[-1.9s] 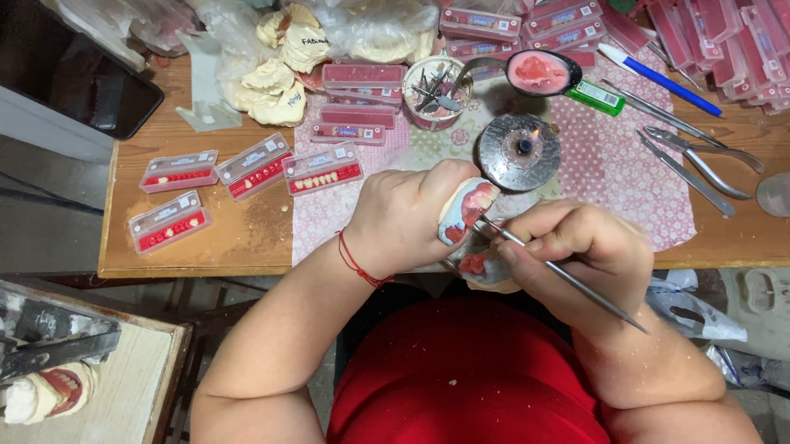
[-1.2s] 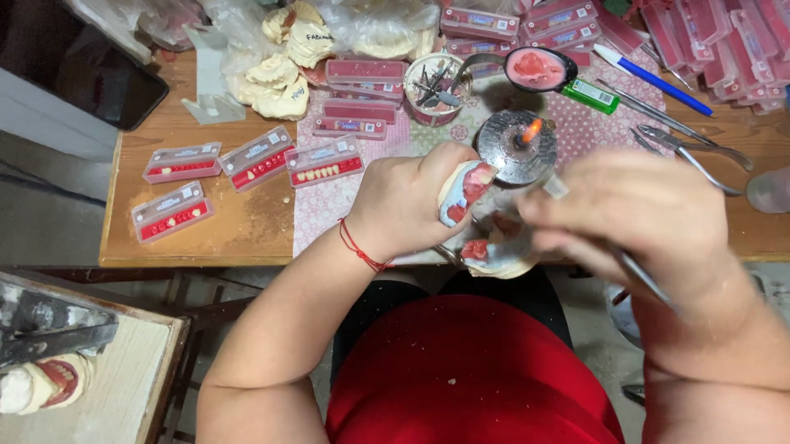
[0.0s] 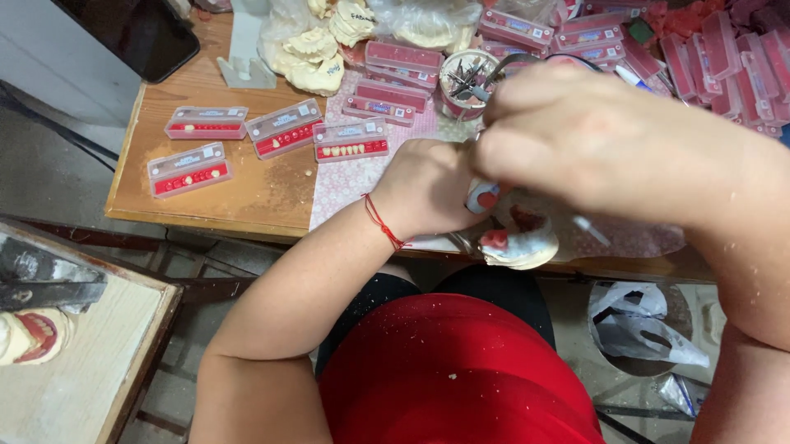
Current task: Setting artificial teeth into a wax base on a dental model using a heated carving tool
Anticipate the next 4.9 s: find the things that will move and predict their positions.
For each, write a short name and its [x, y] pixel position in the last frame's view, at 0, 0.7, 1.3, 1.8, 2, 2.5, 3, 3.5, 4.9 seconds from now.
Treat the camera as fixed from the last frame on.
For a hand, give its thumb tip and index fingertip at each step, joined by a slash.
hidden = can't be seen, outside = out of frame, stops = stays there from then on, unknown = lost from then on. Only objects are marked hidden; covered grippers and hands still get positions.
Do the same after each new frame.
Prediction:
dental model on hinged articulator: [506, 222] [495, 206] [506, 213] stops
metal wax carving tool: [533, 183] [653, 65] [622, 173] [619, 173] [617, 172] [657, 146] [637, 122] [646, 121] [647, 121]
left hand: [489, 196]/[473, 180] [481, 181]/[498, 148] [499, 186]/[509, 142] [502, 188]/[508, 147] [500, 187]/[508, 149] [496, 192]/[502, 154] stops
right hand: [491, 162]/[499, 167] [602, 60]/[644, 51] [606, 158]/[591, 145] [627, 158]/[601, 159] [626, 160]/[601, 159] [645, 136]/[643, 131] [654, 115]/[630, 109] [667, 115]/[640, 110] [661, 115]/[641, 112]

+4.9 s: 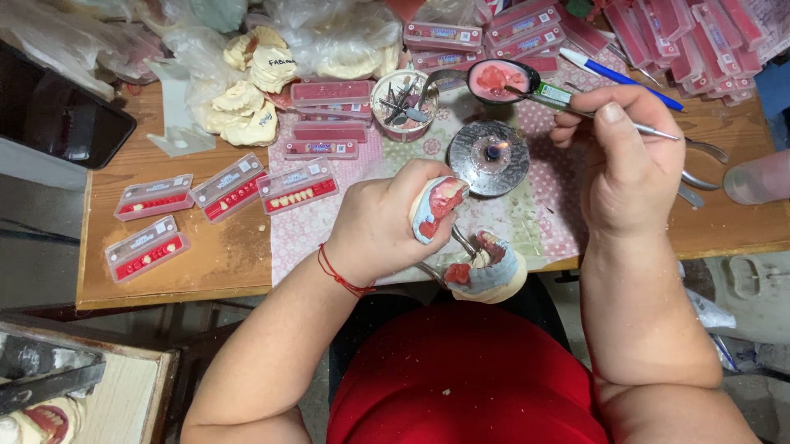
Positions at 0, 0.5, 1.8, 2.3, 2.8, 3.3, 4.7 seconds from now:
metal wax carving tool: [591, 113] [577, 119] [571, 153] [520, 250] [511, 261] [518, 260] [628, 138]
right hand: [602, 106]/[584, 103] [598, 107]/[573, 107] [611, 144]/[581, 146] [555, 267]/[528, 248] [530, 280]/[505, 261] [541, 277]/[513, 259] [639, 131]/[608, 122]

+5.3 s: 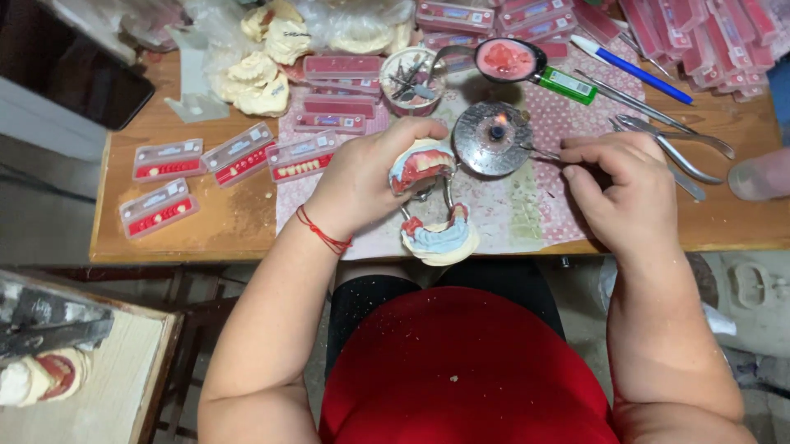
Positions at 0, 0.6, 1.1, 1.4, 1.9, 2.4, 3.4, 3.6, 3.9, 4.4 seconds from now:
dental model on hinged articulator: [430, 200] [429, 198] [429, 198] [429, 198] [429, 198] [433, 202] [450, 219] stops
small loose artificial tooth: [267, 195] hidden hidden hidden hidden hidden [472, 227] [472, 227] [474, 229] hidden
left hand: [442, 180]/[440, 136] [262, 181]/[231, 206] [267, 200]/[272, 205] [272, 204]/[276, 203] [448, 273]/[454, 265] [427, 205]/[423, 130] [443, 208]/[444, 169] [441, 210]/[443, 169] [445, 209]/[441, 171] [432, 213]/[441, 172]
right hand: [570, 167]/[564, 161] [655, 173]/[636, 182] [628, 166]/[623, 147] [619, 191]/[607, 190] [458, 276]/[457, 266] [528, 178]/[541, 182] [440, 239]/[490, 254] [446, 231]/[445, 235] [448, 241]/[448, 238] [447, 243]/[440, 232]

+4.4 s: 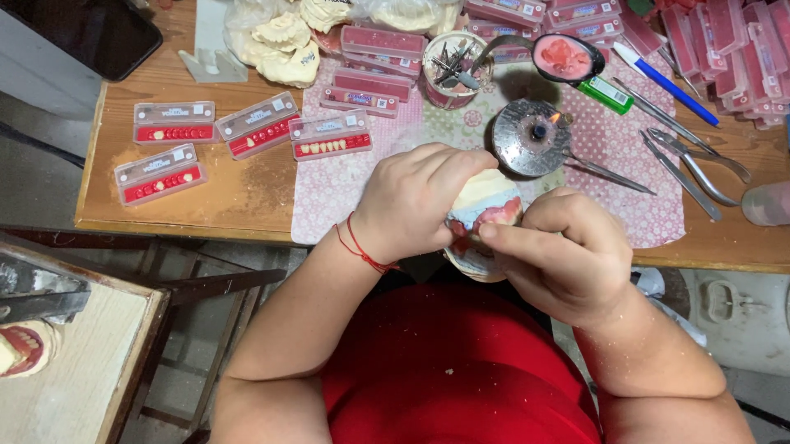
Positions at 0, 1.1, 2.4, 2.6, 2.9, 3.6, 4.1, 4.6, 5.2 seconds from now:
left hand: [467, 209]/[487, 167] [454, 174]/[483, 158] [485, 224]/[488, 226] [484, 226]/[490, 223] [479, 224]/[484, 225] [479, 230]/[485, 229] [482, 228]/[489, 227] [480, 225]/[487, 228] [476, 232]/[478, 232]
right hand: [490, 243]/[489, 231] [502, 213]/[493, 183] [498, 213]/[492, 187] stops

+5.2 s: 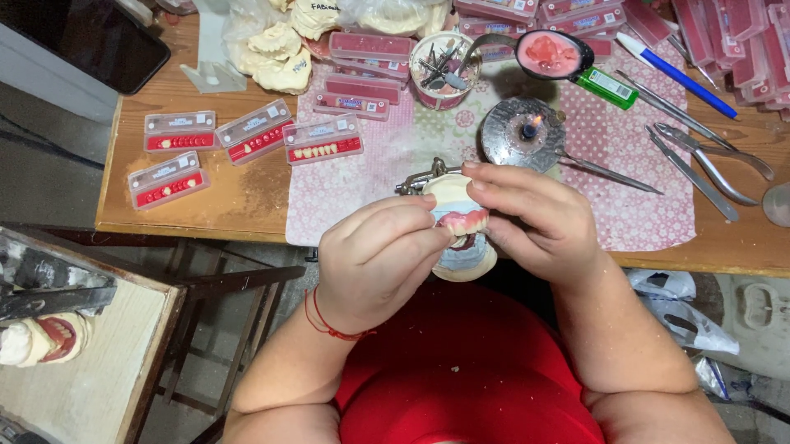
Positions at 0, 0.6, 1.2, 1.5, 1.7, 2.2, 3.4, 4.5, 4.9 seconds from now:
left hand: [447, 234]/[449, 233] [463, 273]/[443, 182] [458, 260]/[447, 203] [454, 247]/[446, 192] [462, 282]/[448, 190] [450, 236]/[451, 188] [448, 238]/[448, 190] [424, 266]/[434, 159] [477, 245]/[444, 174]
right hand: [481, 218]/[471, 191] [472, 294]/[474, 178] [475, 283]/[474, 197] [472, 264]/[473, 186] [476, 263]/[472, 187] [476, 260]/[473, 184] [473, 260]/[471, 186] [492, 259]/[497, 182] [631, 187]/[643, 176]

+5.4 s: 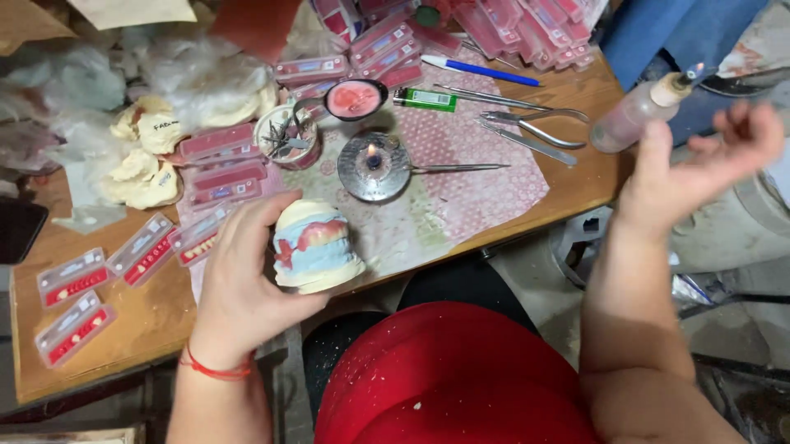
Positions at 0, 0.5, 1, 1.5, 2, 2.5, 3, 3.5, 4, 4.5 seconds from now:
dental model on hinged articulator: [315, 247] [331, 229] [324, 237] [318, 256] [318, 241] [317, 230] [310, 231] stops
metal wax carving tool: [458, 168] [458, 168] [458, 168] [458, 168] [458, 168] [454, 166] [436, 141] [438, 143] [454, 115] [418, 104]
plastic alcohol torch bottle: [638, 113] [491, 191] [424, 222] [637, 108] [611, 116] stops
left hand: [328, 284]/[298, 201] [340, 271]/[329, 184] [337, 277]/[323, 193] [323, 295]/[321, 211] [320, 287]/[329, 196] [311, 276]/[333, 188] [305, 271]/[327, 188] stops
right hand: [633, 131]/[723, 109] [460, 229]/[485, 170] [403, 273]/[410, 198] [597, 124]/[640, 89] [599, 132]/[621, 144] [462, 189]/[444, 151] [440, 133]/[428, 135] [442, 137]/[429, 140] [449, 106]/[442, 108] [419, 96]/[415, 95]

